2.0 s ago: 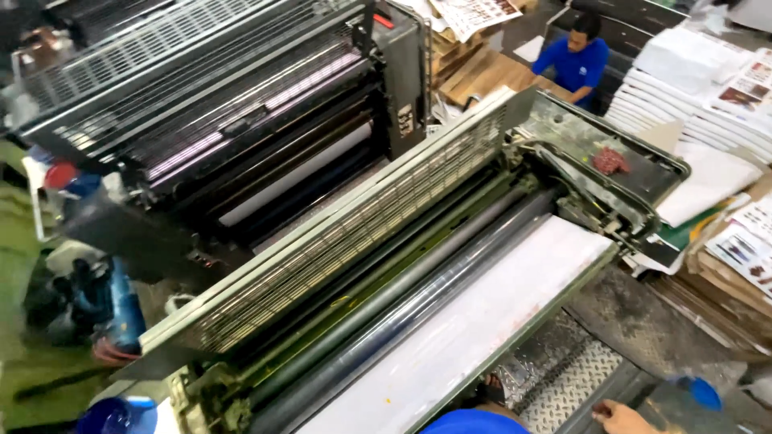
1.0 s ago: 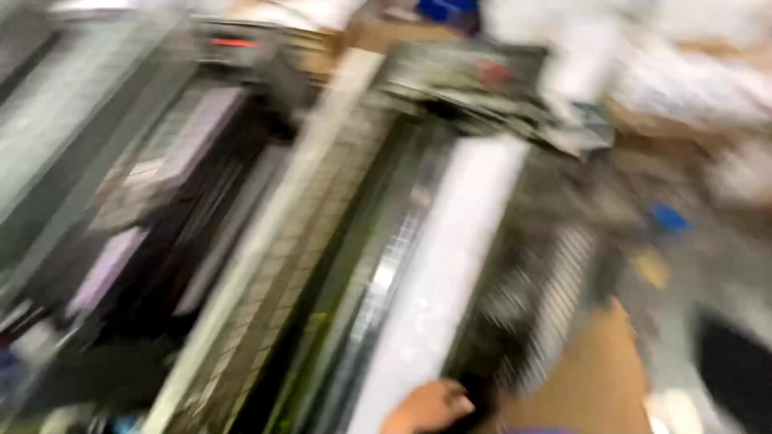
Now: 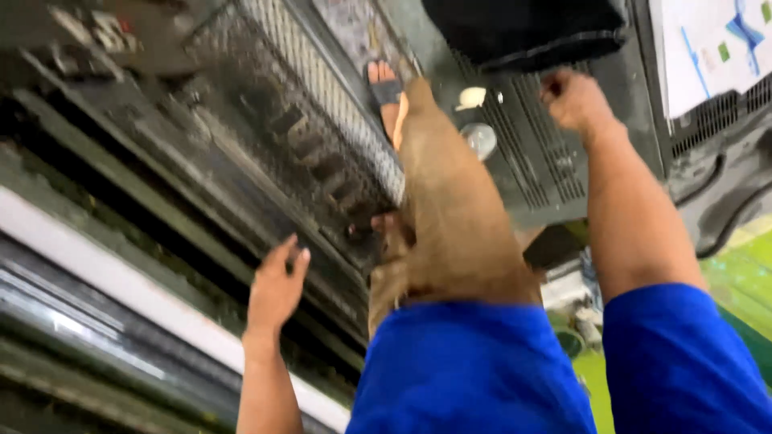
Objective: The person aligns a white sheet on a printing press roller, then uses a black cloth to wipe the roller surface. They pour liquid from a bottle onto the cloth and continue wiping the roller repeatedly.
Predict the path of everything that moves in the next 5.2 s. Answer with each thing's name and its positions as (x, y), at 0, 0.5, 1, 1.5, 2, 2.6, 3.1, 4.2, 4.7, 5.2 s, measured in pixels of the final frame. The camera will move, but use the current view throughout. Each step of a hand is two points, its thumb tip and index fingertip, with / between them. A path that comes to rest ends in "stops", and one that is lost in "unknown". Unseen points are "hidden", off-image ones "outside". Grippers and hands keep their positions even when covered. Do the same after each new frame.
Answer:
black cloth: (525, 29) (525, 29) (521, 23) outside (263, 359) outside outside outside outside outside
left hand: (304, 259)/(293, 242) (333, 282)/(323, 272) (332, 269)/(325, 264) (323, 275)/(304, 252) (289, 385)/(255, 348) outside outside outside outside outside
right hand: (547, 97)/(549, 94) (529, 48)/(521, 29) (539, 36)/(541, 41) (464, 33)/(479, 12) unknown

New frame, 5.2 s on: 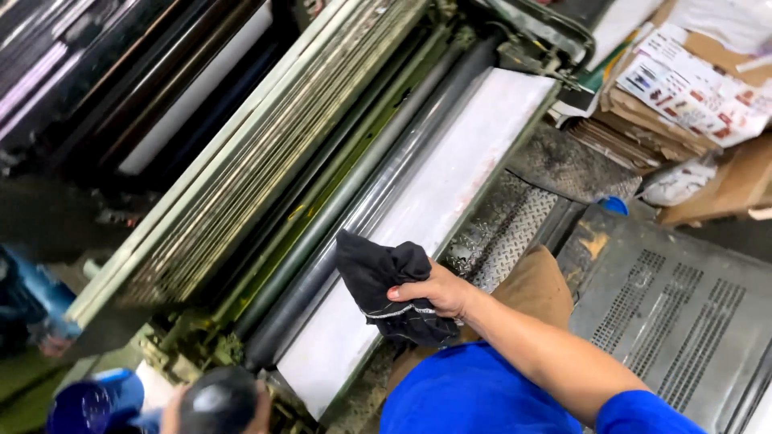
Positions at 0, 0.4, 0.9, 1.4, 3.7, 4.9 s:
black cloth: (392, 289) (476, 279) (579, 284) (591, 301) (446, 279) (425, 135)
dark plastic bottle: (221, 404) (406, 289) (515, 250) (552, 255) outside outside
left hand: (271, 380)/(214, 370) (399, 318)/(388, 256) (521, 283)/(535, 236) (553, 285)/(566, 239) outside outside
right hand: (395, 299)/(378, 270) (474, 290)/(465, 253) (590, 274)/(586, 273) (606, 291)/(599, 293) (431, 250)/(421, 227) (410, 156)/(408, 141)

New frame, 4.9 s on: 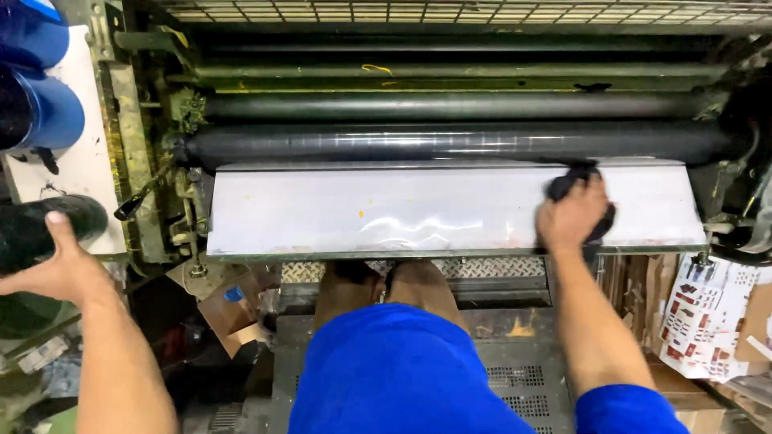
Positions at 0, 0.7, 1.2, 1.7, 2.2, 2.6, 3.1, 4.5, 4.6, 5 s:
black cloth: (581, 203) (653, 205) (648, 234) (645, 230) (672, 212) (478, 223) (499, 217) (286, 171) (328, 169) (318, 181)
dark plastic bottle: (42, 231) hidden hidden hidden hidden hidden outside stops
left hand: (49, 217)/outside (276, 242)/(242, 247) (287, 243)/(264, 239) (296, 232)/(272, 228) (302, 228)/(279, 225) (300, 225)/(278, 217) (282, 236)/(264, 222) (248, 294)/(234, 290) stops
right hand: (547, 201)/(561, 187) (615, 202)/(645, 185) (640, 227)/(666, 209) (624, 246)/(632, 230) (652, 224)/(671, 214) (475, 234)/(462, 213) (465, 234)/(459, 198) (292, 208)/(253, 184) (324, 203)/(279, 179) (318, 214)/(273, 183)

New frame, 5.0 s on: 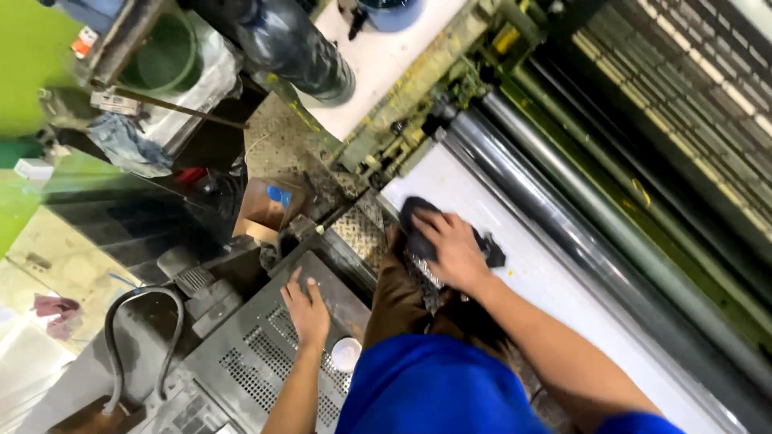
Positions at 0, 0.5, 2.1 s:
black cloth: (444, 236) (441, 241) (428, 253)
left hand: (312, 276)/(302, 265) (323, 279)/(312, 266) (376, 223)/(373, 205)
right hand: (424, 259)/(410, 214) (413, 254)/(400, 212) (402, 267)/(399, 228)

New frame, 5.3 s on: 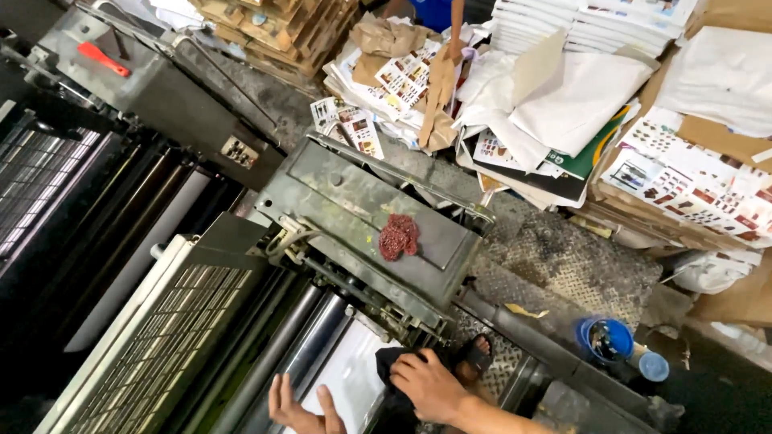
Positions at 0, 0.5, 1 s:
black cloth: (408, 369) (555, 412) hidden
left hand: (321, 386)/(286, 377) (337, 339)/(317, 313) (428, 291)/(419, 261)
right hand: (411, 402)/(393, 379) (557, 423)/(566, 415) outside

